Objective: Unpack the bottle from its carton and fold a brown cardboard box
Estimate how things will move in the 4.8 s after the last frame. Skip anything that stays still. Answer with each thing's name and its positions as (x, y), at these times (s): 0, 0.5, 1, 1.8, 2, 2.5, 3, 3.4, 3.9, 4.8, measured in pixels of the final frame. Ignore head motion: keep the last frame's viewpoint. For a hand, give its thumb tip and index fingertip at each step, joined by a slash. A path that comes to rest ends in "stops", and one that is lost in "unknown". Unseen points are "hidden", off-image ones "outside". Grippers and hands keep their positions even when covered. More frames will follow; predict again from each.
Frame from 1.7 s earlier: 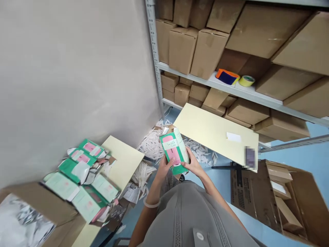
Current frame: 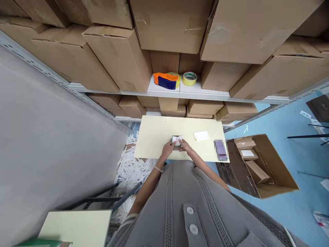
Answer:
green and pink bottle carton: (177, 142) (177, 143) (178, 143) (179, 144) (178, 146) (171, 143) (152, 133) stops
white bottle: hidden hidden (178, 142) (180, 143) (178, 144) (174, 142) (185, 135) (185, 139) (182, 137) (180, 136)
right hand: (177, 139)/(178, 141) (177, 144)/(181, 139) (179, 144)/(185, 139) (179, 146)/(183, 139) (178, 148)/(182, 140) (174, 147)/(176, 137) (202, 135)/(200, 134) (201, 141)/(199, 139) (194, 142)/(185, 144) (180, 140)/(185, 132)

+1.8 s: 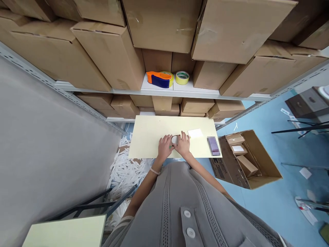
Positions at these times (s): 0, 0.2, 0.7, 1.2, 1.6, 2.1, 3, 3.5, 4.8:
green and pink bottle carton: (174, 142) (173, 143) (166, 141) (147, 132) stops
white bottle: (175, 140) (173, 142) (169, 139) (180, 132) (179, 136) (177, 133) (175, 133) (180, 140) (180, 138)
left hand: (173, 146)/(172, 136) (172, 147)/(174, 138) (165, 144)/(166, 137) (149, 135)/(143, 127) (149, 134)/(141, 125) (173, 142)/(169, 128) (180, 144)/(171, 134) (169, 143)/(179, 143) (178, 148)/(166, 133)
right hand: (174, 143)/(178, 137) (173, 145)/(177, 137) (169, 144)/(171, 134) (196, 130)/(194, 130) (195, 136)/(193, 135) (188, 137)/(180, 140) (175, 134)/(179, 127) (184, 131)/(184, 133) (192, 133)/(185, 135)

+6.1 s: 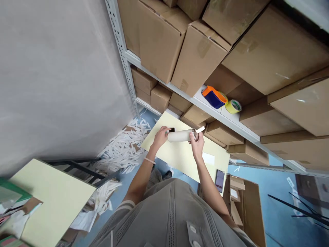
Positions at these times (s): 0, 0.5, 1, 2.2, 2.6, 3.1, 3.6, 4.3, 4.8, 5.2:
green and pink bottle carton: (170, 132) (171, 130) (170, 132) (173, 133) (172, 135) (172, 135) (170, 135) (169, 138) (170, 150) (170, 152)
white bottle: (181, 136) (177, 128) (173, 129) (170, 137) (170, 137) (170, 137) (170, 137) (170, 137) hidden hidden
left hand: (168, 133)/(172, 131) (165, 135)/(168, 133) (165, 136)/(168, 133) (167, 136)/(168, 131) (167, 138)/(169, 134) (167, 139)/(168, 134) (167, 139)/(167, 134) (165, 142)/(166, 138) (168, 148)/(166, 145) (166, 153)/(165, 146)
right hand: (191, 134)/(194, 136) (185, 131)/(190, 130) (173, 134)/(177, 131) (176, 129)/(176, 124) (177, 130)/(175, 132) (174, 132)/(173, 133) (173, 128)/(176, 129) (173, 135)/(172, 134) (172, 143)/(172, 143) unknown

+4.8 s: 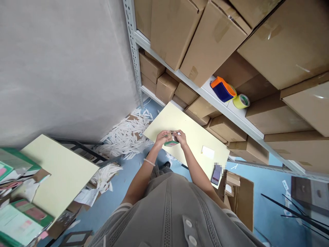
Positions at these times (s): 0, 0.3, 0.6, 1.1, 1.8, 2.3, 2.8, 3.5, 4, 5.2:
green and pink bottle carton: (172, 139) (171, 140) (172, 140) (172, 141) (171, 139) (172, 117) (174, 110) (174, 113) stops
left hand: (170, 137)/(169, 134) (168, 141)/(167, 135) (169, 138)/(167, 132) (175, 143)/(173, 134) (175, 142)/(169, 134) (176, 118)/(172, 112) (173, 109)/(167, 105) outside outside unknown

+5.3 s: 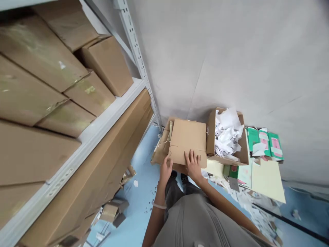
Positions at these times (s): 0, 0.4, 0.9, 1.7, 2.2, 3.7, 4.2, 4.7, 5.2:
brown cardboard box: (188, 143) (189, 137) (228, 154) outside outside outside outside outside hidden
left hand: (172, 161)/(169, 157) (166, 145)/(169, 146) (178, 144)/(179, 141) outside outside unknown
right hand: (187, 166)/(186, 152) (187, 161)/(190, 147) (253, 190)/(248, 183) unknown

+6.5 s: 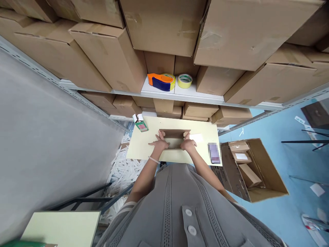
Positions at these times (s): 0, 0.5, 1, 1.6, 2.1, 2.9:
left hand: (175, 139)/(164, 127) (169, 148)/(162, 136) (171, 139)/(166, 135) (166, 140)/(160, 142) (162, 141)/(161, 137) (164, 143)/(163, 143)
right hand: (175, 140)/(183, 135) (181, 148)/(184, 143) (183, 144)/(186, 135) (184, 142)/(189, 140) stops

